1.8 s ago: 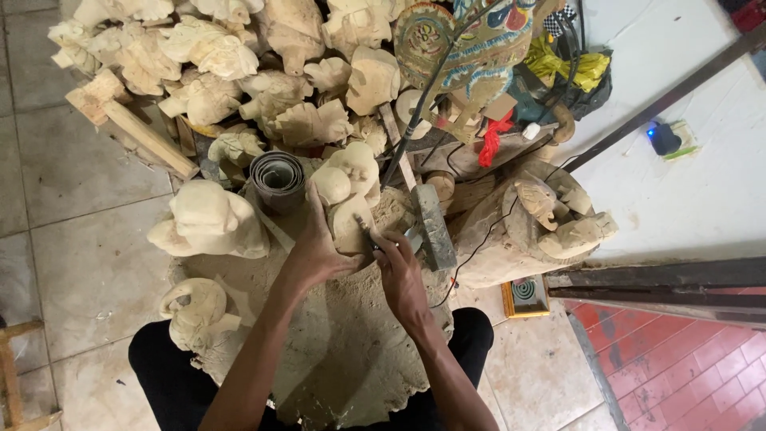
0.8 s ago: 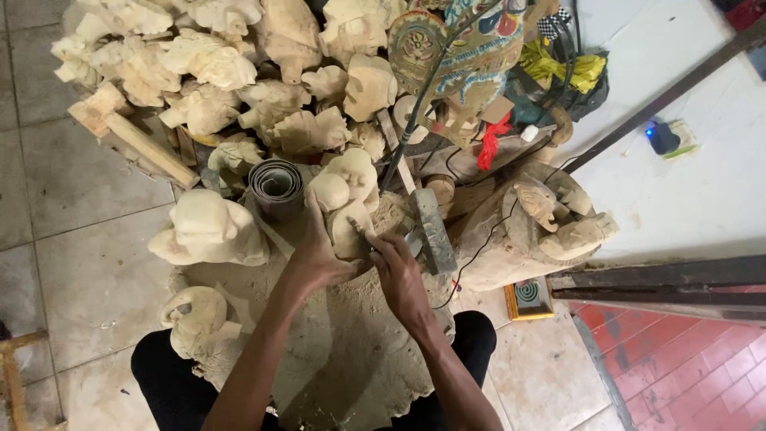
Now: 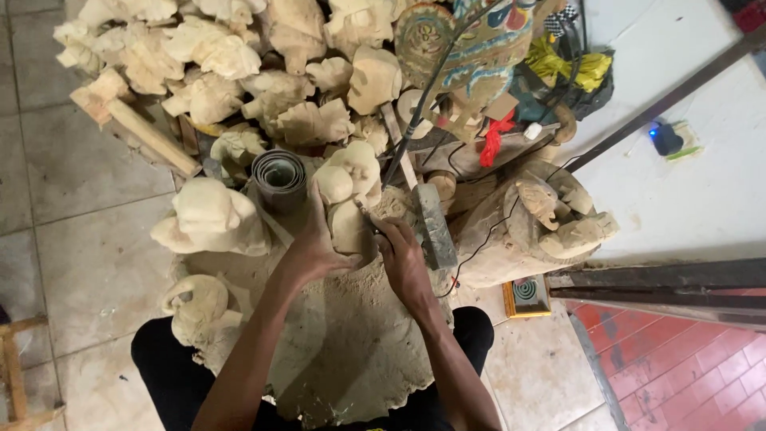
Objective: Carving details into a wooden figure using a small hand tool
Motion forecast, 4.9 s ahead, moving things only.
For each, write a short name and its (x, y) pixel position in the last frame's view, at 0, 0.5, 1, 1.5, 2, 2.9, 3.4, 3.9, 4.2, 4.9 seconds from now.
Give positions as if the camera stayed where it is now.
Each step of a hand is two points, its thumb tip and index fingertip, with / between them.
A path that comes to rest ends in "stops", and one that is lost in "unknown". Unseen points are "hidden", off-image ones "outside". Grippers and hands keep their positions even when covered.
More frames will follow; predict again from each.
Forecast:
small black rotary carving tool: (378, 232) (382, 230) (390, 236) (386, 240) (379, 239) (402, 241) (405, 243) (398, 241) (384, 240) (374, 243)
left hand: (372, 260)/(316, 173) (365, 260)/(315, 178) (361, 257)/(317, 173) stops
right hand: (376, 234)/(372, 218) (381, 229)/(376, 216) (390, 234)/(385, 217) (387, 238)/(381, 224) (378, 243)/(373, 228) (384, 250)/(394, 226) (405, 274)/(409, 231) (394, 257)/(397, 215) (390, 259)/(387, 226) (383, 259)/(377, 224)

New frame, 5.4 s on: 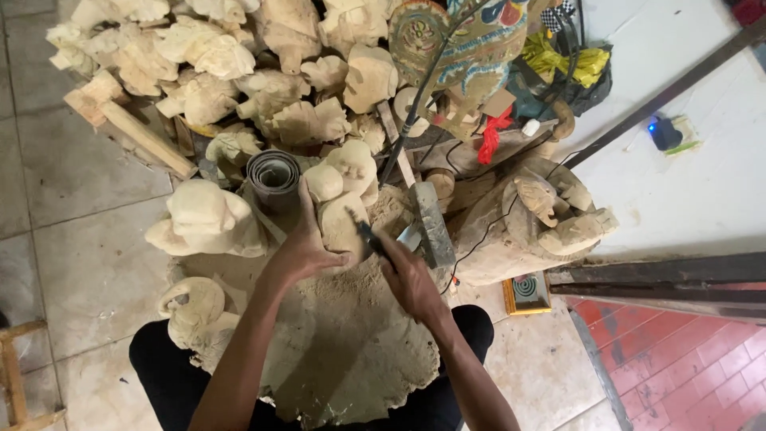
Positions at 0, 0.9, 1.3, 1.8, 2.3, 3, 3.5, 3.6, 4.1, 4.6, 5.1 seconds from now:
small black rotary carving tool: (371, 239) (383, 240) (396, 235) (393, 244) (389, 238) (387, 245) (384, 242) (379, 245) (388, 241) stops
left hand: (356, 255)/(304, 173) (355, 245)/(304, 169) (364, 248)/(320, 176) (365, 246)/(318, 174) (366, 243)/(321, 170) (363, 248)/(327, 181) (365, 245)/(322, 175) stops
right hand: (380, 263)/(373, 230) (378, 244)/(380, 220) (396, 238)/(396, 213) (391, 250)/(391, 227) (387, 244)/(388, 221) (386, 248)/(385, 226) (385, 247)/(383, 228) (380, 252)/(378, 231) (387, 245)/(386, 225) stops

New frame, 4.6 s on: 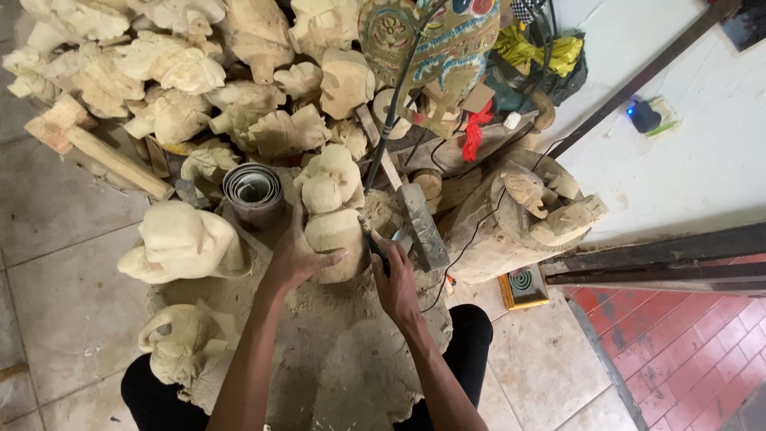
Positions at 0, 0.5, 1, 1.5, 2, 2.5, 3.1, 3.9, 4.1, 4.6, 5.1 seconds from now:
right hand: (376, 255)/(372, 233) (375, 251)/(374, 229) (374, 254)/(372, 231) (377, 253)/(374, 229) (378, 255)/(375, 232) (375, 259)/(371, 236) (370, 263)/(365, 243) (377, 257)/(374, 234) (377, 257)/(374, 234) (376, 260)/(370, 237) (368, 265)/(362, 247)

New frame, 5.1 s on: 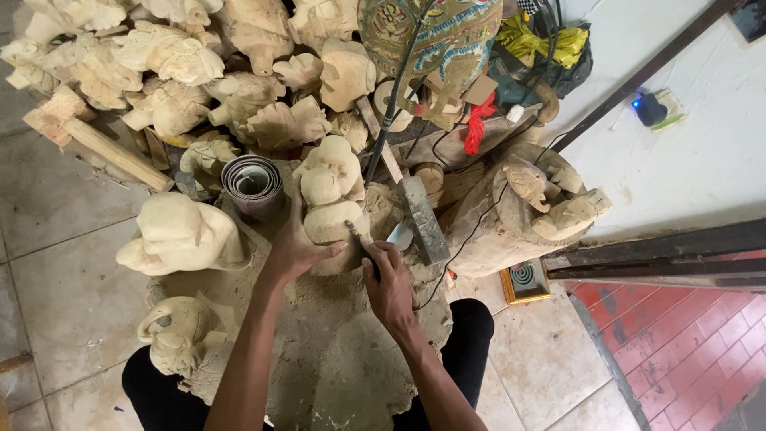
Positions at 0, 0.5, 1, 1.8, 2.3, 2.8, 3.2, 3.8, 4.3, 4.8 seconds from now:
right hand: (368, 259)/(362, 241) (366, 262)/(362, 243) (372, 257)/(366, 236) (362, 258)/(359, 244) (362, 258)/(360, 251) (369, 251)/(366, 236) (375, 249)/(373, 234) (368, 249)/(366, 233) (364, 247)/(361, 230) (359, 245)/(354, 230)

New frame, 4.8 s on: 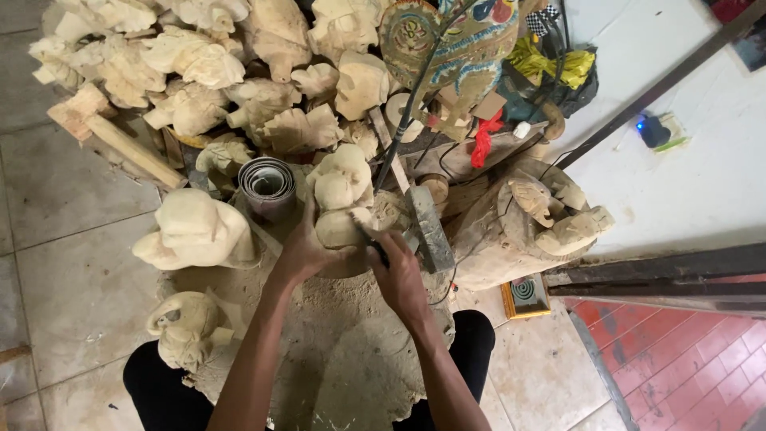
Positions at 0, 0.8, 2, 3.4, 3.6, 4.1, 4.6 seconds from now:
small black rotary carving tool: (373, 244) (371, 246) (384, 240) (386, 237) (388, 231) (380, 225) (381, 225)
left hand: (365, 252)/(313, 182) (361, 252)/(310, 181) (361, 268)/(318, 208) (358, 263)/(316, 209) (361, 267)/(318, 209) stops
right hand: (367, 250)/(362, 235) (366, 250)/(361, 236) (382, 247)/(370, 242) (379, 244)/(365, 240) (380, 241)/(365, 233) (373, 234)/(363, 230) (377, 234)/(364, 230)

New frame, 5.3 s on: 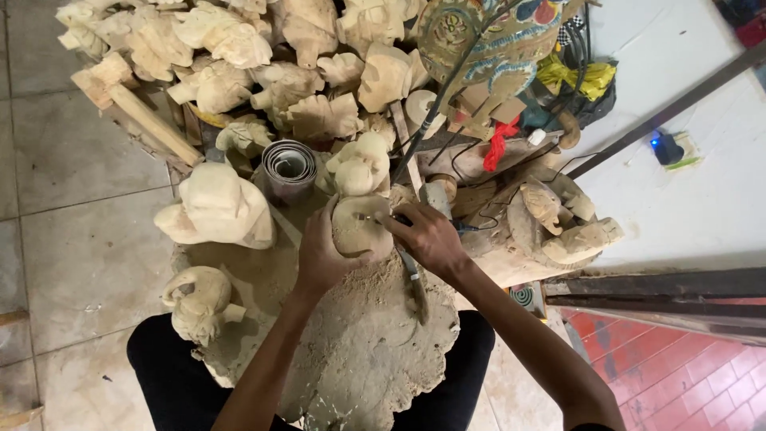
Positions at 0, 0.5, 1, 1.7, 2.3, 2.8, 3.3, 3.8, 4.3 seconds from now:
small black rotary carving tool: (401, 219) (397, 222) (394, 224) (395, 224) (393, 228) (392, 232) (398, 240) (409, 238) (407, 237)
right hand: (390, 227)/(383, 223) (385, 227)/(378, 227) (376, 228)/(373, 231) (368, 227)/(364, 229) (379, 210)/(375, 211) (376, 238)/(369, 236) (388, 242)/(383, 239) (394, 238)/(390, 237) (394, 239)/(390, 237)

